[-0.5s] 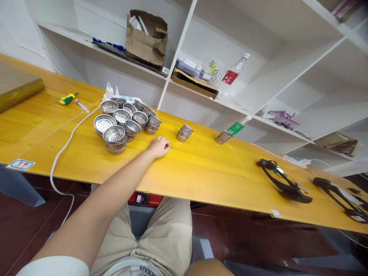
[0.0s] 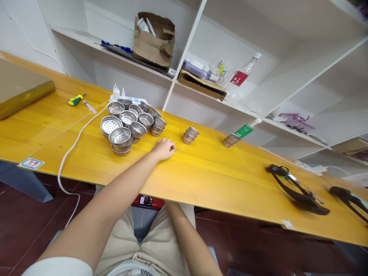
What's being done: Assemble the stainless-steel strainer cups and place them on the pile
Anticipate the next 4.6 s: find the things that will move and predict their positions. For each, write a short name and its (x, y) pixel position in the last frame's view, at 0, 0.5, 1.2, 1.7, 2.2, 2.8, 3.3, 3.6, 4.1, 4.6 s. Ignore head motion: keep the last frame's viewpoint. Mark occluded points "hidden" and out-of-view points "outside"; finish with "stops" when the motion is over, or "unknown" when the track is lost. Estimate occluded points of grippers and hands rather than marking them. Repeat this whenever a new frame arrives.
stainless-steel strainer cup: (192, 133) (194, 133) (196, 133) (186, 133) (180, 138) (178, 140) stops

